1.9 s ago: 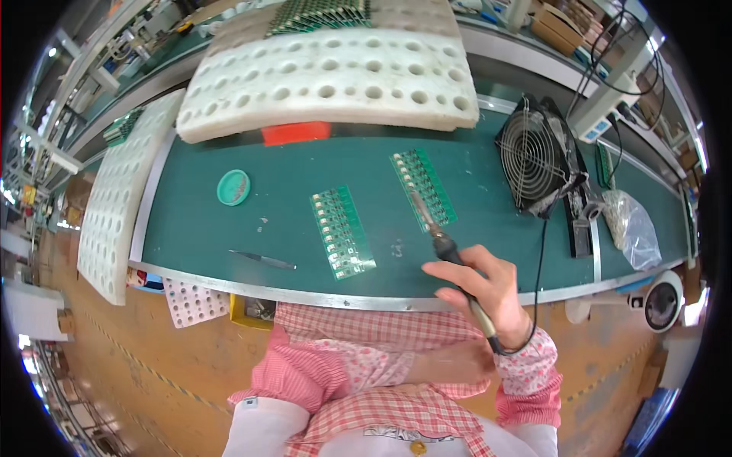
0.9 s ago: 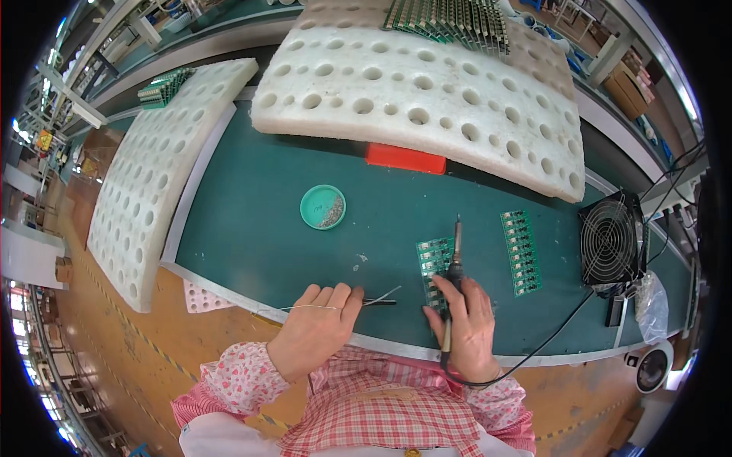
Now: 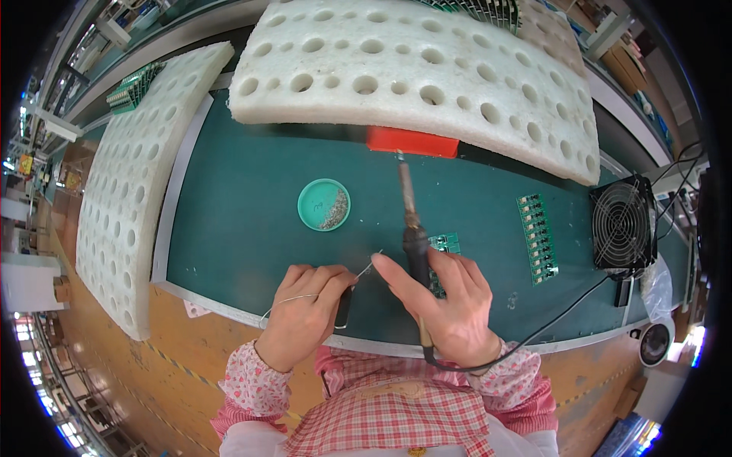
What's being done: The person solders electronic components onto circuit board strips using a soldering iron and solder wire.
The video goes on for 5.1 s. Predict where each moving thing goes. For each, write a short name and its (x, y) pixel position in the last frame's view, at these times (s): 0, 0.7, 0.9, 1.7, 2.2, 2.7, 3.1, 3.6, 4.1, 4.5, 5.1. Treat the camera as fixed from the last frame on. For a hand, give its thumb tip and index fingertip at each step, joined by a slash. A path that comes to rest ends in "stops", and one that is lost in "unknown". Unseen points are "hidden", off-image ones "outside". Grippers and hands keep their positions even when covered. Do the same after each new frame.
soldering iron: (416, 249) (467, 283) (467, 281) (463, 280) (462, 270) (493, 268) (494, 269) (499, 291) (500, 281) (498, 281) (470, 289)
green circuit board strip: (441, 265) (438, 285) (436, 284) (436, 284) (434, 282) (442, 285) stops
metal tweezers: (342, 294) (330, 268) (332, 272) (331, 273) (350, 258) (391, 257) (394, 260) (397, 262) stops
solder wire: (315, 296) (317, 272) (320, 275) (320, 276) (344, 259) (370, 261) (368, 265) stops
left hand: (340, 292)/(351, 277) (351, 269)/(355, 257) (352, 270)/(355, 258) (350, 267)/(355, 259) (373, 258)/(381, 248) (402, 258)/(409, 251) (402, 260)/(411, 252) (405, 261)/(413, 251) stops
right hand: (412, 291)/(387, 262) (441, 317)/(446, 288) (442, 315)/(447, 286) (441, 315)/(444, 286) (439, 305)/(446, 273) (459, 314)/(484, 273) (465, 320)/(489, 272) (483, 306)/(503, 293) (501, 292)/(513, 282) (499, 291)/(512, 282) (464, 291)/(479, 286)

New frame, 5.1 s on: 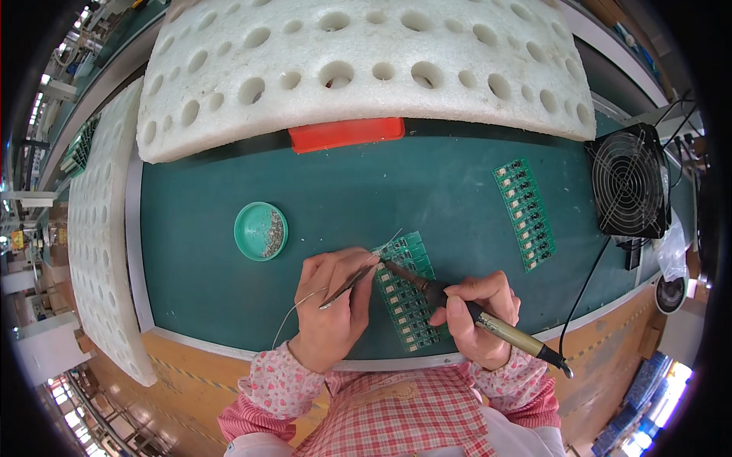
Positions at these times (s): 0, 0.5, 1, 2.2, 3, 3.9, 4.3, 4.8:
soldering iron: (444, 295) (435, 301) (456, 302) (453, 261) (450, 261) (450, 260) (461, 261) (462, 292)
metal tweezers: (348, 284) (347, 287) (346, 286) (292, 295) (298, 297) (294, 296) (307, 287) (337, 272)
solder wire: (324, 287) (323, 289) (323, 289) (280, 298) (286, 296) (284, 297) (295, 290) (314, 276)
left hand: (365, 272)/(373, 257) (364, 271)/(372, 256) (365, 270)/(371, 258) (312, 282)/(316, 273) (319, 281)/(321, 271) (318, 283)/(318, 271) (334, 275)/(337, 265) (358, 267)/(363, 256)
right hand: (436, 298)/(454, 291) (432, 307)/(447, 297) (442, 319)/(459, 305) (414, 303)/(436, 261) (414, 303)/(435, 261) (414, 302)/(435, 260) (428, 297)/(449, 262) (445, 307)/(460, 294)

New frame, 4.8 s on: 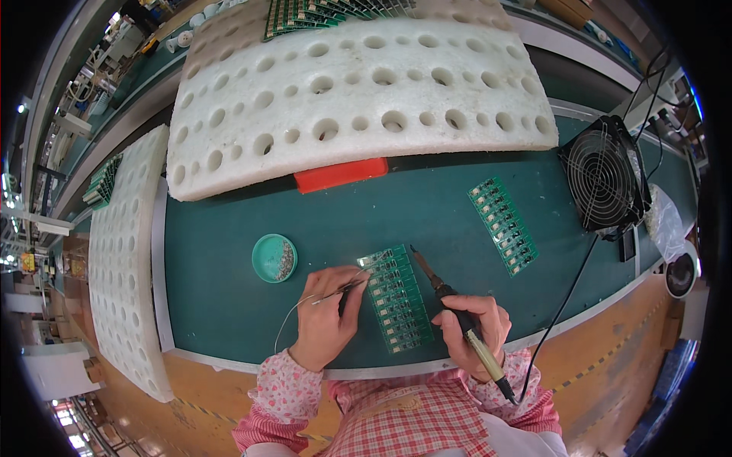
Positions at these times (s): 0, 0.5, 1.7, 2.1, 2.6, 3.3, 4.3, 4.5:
soldering iron: (450, 299) (449, 300) (449, 301) (428, 307) (419, 312) (425, 289) (432, 275) (431, 275)
metal tweezers: (340, 291) (341, 294) (342, 298) (344, 297) (346, 297) (344, 294) (292, 315) (293, 313)
solder wire: (320, 295) (321, 295) (321, 298) (319, 299) (319, 299) (319, 297) (286, 317) (286, 316)
left hand: (358, 287)/(362, 276) (360, 287)/(365, 276) (360, 288)/(365, 275) (360, 289)/(366, 277) (362, 288)/(368, 276) (360, 289)/(364, 277) (317, 303)/(319, 296) (316, 301)/(317, 292)
right hand: (436, 315)/(447, 300) (436, 316)/(447, 302) (452, 312)/(461, 299) (427, 313)/(436, 303) (417, 321)/(426, 310) (408, 328)/(412, 292) (410, 317)/(419, 277) (409, 316)/(418, 277)

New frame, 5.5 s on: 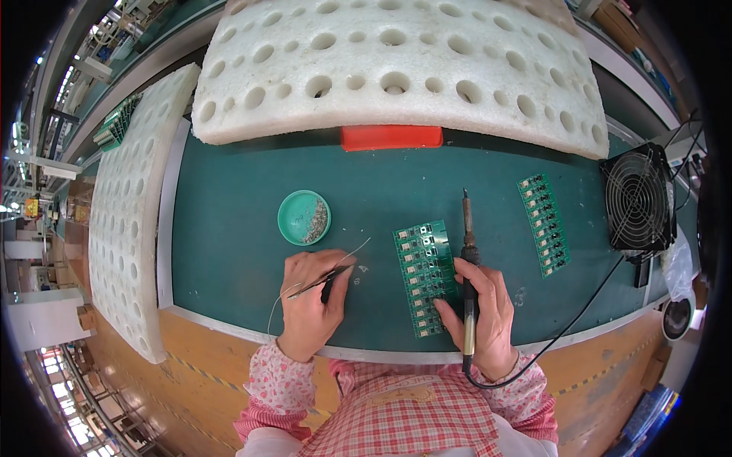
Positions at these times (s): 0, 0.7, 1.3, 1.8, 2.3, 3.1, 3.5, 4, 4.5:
soldering iron: (470, 260) (483, 277) (481, 279) (490, 304) (487, 301) (463, 304) (454, 307) (455, 308) (439, 278)
green circuit board strip: (427, 278) (427, 278) (427, 278) (427, 278) (427, 278) (427, 278) (427, 278) (427, 278) (410, 280)
metal tweezers: (319, 282) (369, 279) (371, 281) (373, 282) (372, 284) (374, 282) (375, 282) (374, 281) (346, 280)
solder wire: (309, 283) (350, 283) (349, 284) (349, 285) (350, 284) (347, 286) (348, 285) (347, 285) (327, 286)
left hand: (343, 270)/(349, 260) (393, 273)/(397, 266) (393, 272)/(400, 262) (395, 272)/(401, 261) (393, 273)/(401, 261) (394, 274)/(401, 262) (394, 273)/(402, 261) (394, 272)/(400, 260) (370, 277)/(373, 270)
right hand: (438, 302)/(459, 261) (465, 299)/(479, 277) (464, 303)/(480, 282) (490, 322)/(498, 304) (489, 323)/(497, 302) (465, 312)/(471, 301) (455, 316)/(463, 304) (456, 320)/(465, 307) (414, 315)/(434, 277)

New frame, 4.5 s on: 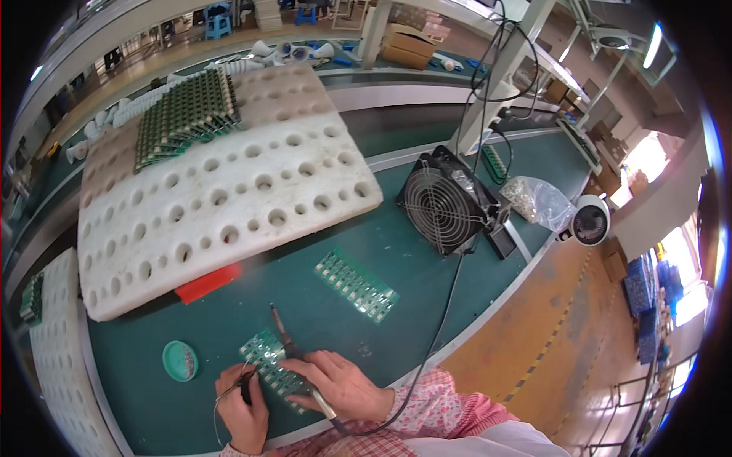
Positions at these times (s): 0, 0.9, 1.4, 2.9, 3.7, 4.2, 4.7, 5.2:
soldering iron: (296, 358) (318, 334) (320, 333) (332, 330) (337, 340) (340, 369) stops
metal tweezers: (237, 384) (218, 392) (223, 390) (251, 385) (257, 384) stops
solder wire: (225, 393) (212, 395) (216, 395) (241, 392) stops
left hand: (253, 377)/(253, 370) (234, 383)/(232, 375) (239, 381)/(234, 373) (268, 375)/(268, 367) stops
right hand: (297, 392)/(288, 358) (312, 372)/(307, 339) (312, 372)/(307, 338) (323, 365)/(321, 334) (330, 365)/(330, 344) (341, 379)/(345, 368) (339, 382)/(341, 369) (337, 380)/(338, 370)

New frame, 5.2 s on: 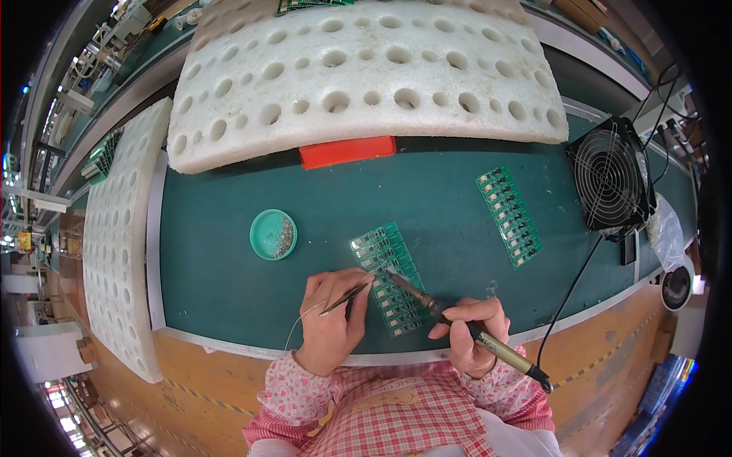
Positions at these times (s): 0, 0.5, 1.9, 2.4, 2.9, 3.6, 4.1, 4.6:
soldering iron: (447, 313) (428, 308) (418, 279) (436, 262) (441, 263) (440, 263) (442, 264) (453, 263)
metal tweezers: (344, 298) (346, 299) (345, 302) (287, 296) (301, 296) (300, 298) (298, 299) (339, 300)
solder wire: (320, 304) (322, 303) (318, 305) (278, 300) (289, 303) (289, 303) (288, 304) (321, 304)
left hand: (362, 290)/(367, 277) (364, 290)/(369, 276) (361, 292)/(367, 277) (313, 290)/(312, 278) (321, 287)/(322, 279) (319, 286)/(322, 277) (322, 289)/(325, 280) (362, 289)/(366, 279)
right hand: (446, 322)/(451, 310) (425, 314)/(429, 307) (406, 317)/(404, 279) (412, 302)/(423, 264) (418, 299)/(429, 263) (417, 300)/(429, 264) (418, 299)/(430, 264) (427, 301)/(444, 265)

